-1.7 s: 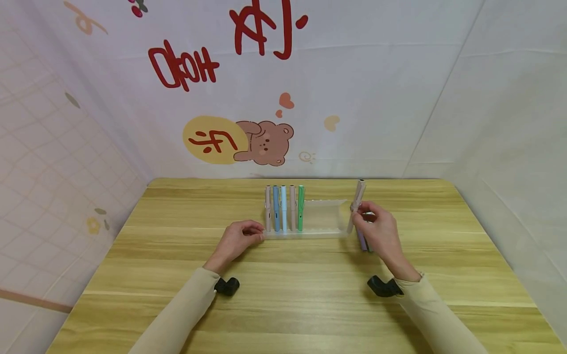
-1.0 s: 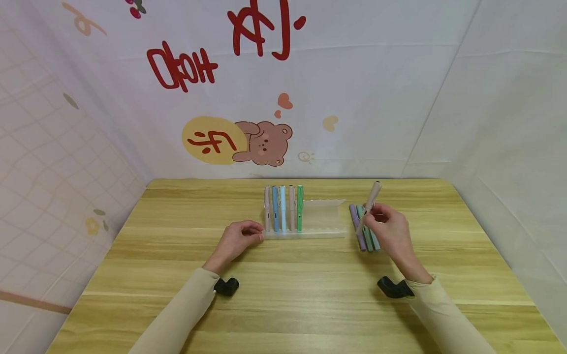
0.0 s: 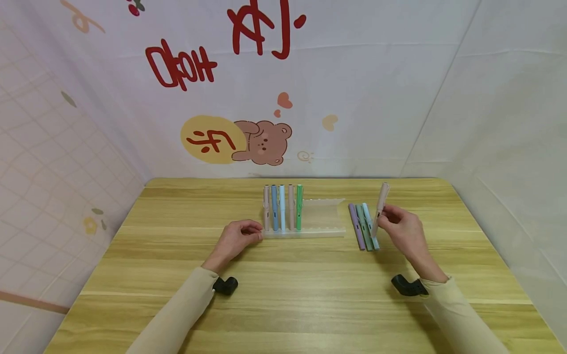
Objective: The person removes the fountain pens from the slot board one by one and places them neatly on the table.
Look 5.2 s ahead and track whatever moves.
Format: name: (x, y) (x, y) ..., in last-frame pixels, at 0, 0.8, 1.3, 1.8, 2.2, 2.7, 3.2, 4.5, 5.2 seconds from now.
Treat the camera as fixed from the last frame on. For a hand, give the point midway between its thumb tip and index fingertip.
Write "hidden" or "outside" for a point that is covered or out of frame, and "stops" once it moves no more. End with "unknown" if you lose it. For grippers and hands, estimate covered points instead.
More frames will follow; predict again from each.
beige fountain pen: (380, 209) (386, 217) (387, 221) (384, 224) (382, 226) stops
right hand: (382, 213) (390, 221) (389, 223) (387, 226) stops

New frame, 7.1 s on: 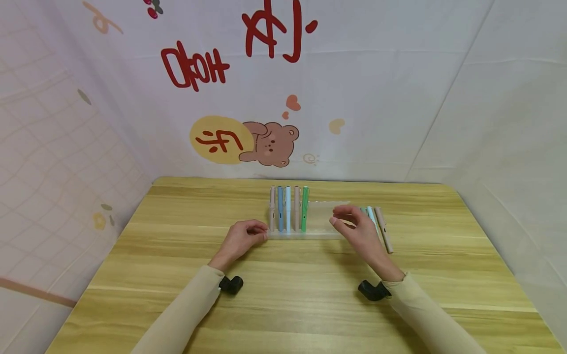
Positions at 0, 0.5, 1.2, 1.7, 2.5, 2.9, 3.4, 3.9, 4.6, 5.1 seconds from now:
bright green fountain pen: (305, 209) (305, 209) (305, 209) (304, 209) (308, 207) (309, 204) (315, 199) (323, 196) (335, 197) (346, 198)
right hand: (334, 216) (318, 218) (308, 214) (305, 214) (308, 210) (310, 206) (315, 202) (322, 199) (336, 200) (346, 200)

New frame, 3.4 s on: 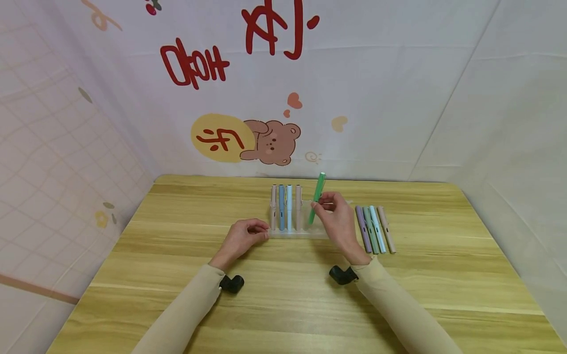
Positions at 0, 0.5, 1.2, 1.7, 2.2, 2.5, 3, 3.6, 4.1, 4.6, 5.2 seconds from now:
bright green fountain pen: (316, 199) (324, 196) (336, 197) (347, 197) (359, 197) (366, 197) (376, 198) (385, 201) (392, 204) (396, 205) (399, 209)
right hand: (316, 201) (324, 198) (337, 200) (348, 200) (359, 200) (367, 201) (376, 202) (386, 204) (394, 205) (399, 207) (403, 211)

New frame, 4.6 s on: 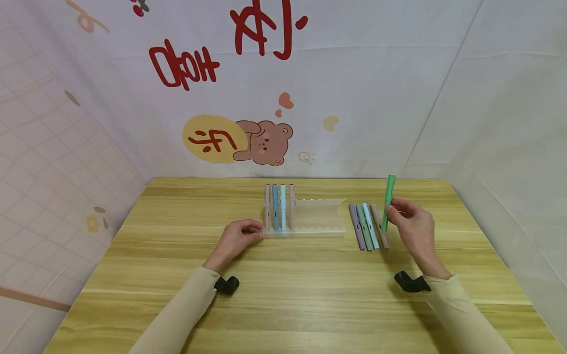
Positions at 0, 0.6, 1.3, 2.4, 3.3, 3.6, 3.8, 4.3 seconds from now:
bright green fountain pen: (388, 203) (391, 206) (391, 214) (388, 226) stops
right hand: (391, 205) (395, 208) (395, 215) (391, 226) stops

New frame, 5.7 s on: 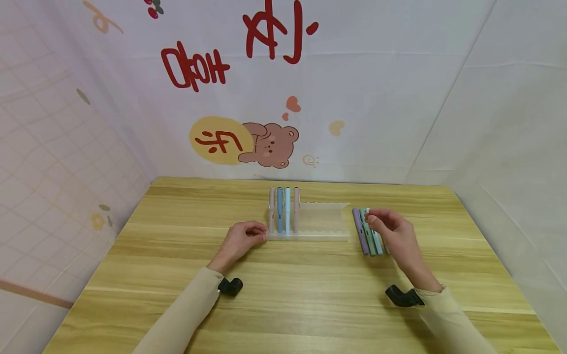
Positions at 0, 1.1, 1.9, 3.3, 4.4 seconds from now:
beige fountain pen: (297, 210) (297, 210) (297, 210) (300, 206) (322, 204)
right hand: (372, 217) (333, 221) (307, 219) (300, 213) (320, 213)

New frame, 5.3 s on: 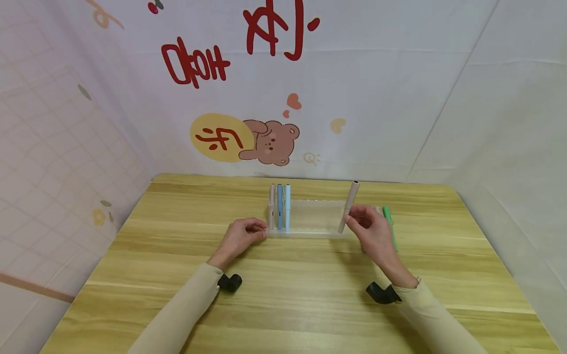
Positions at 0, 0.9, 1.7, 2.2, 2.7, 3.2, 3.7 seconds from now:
beige fountain pen: (348, 207) (380, 216) (397, 217) (404, 219) (404, 221) (402, 224) (399, 228)
right hand: (348, 215) (380, 223) (400, 223) (406, 224) (408, 225) (405, 228) (403, 232)

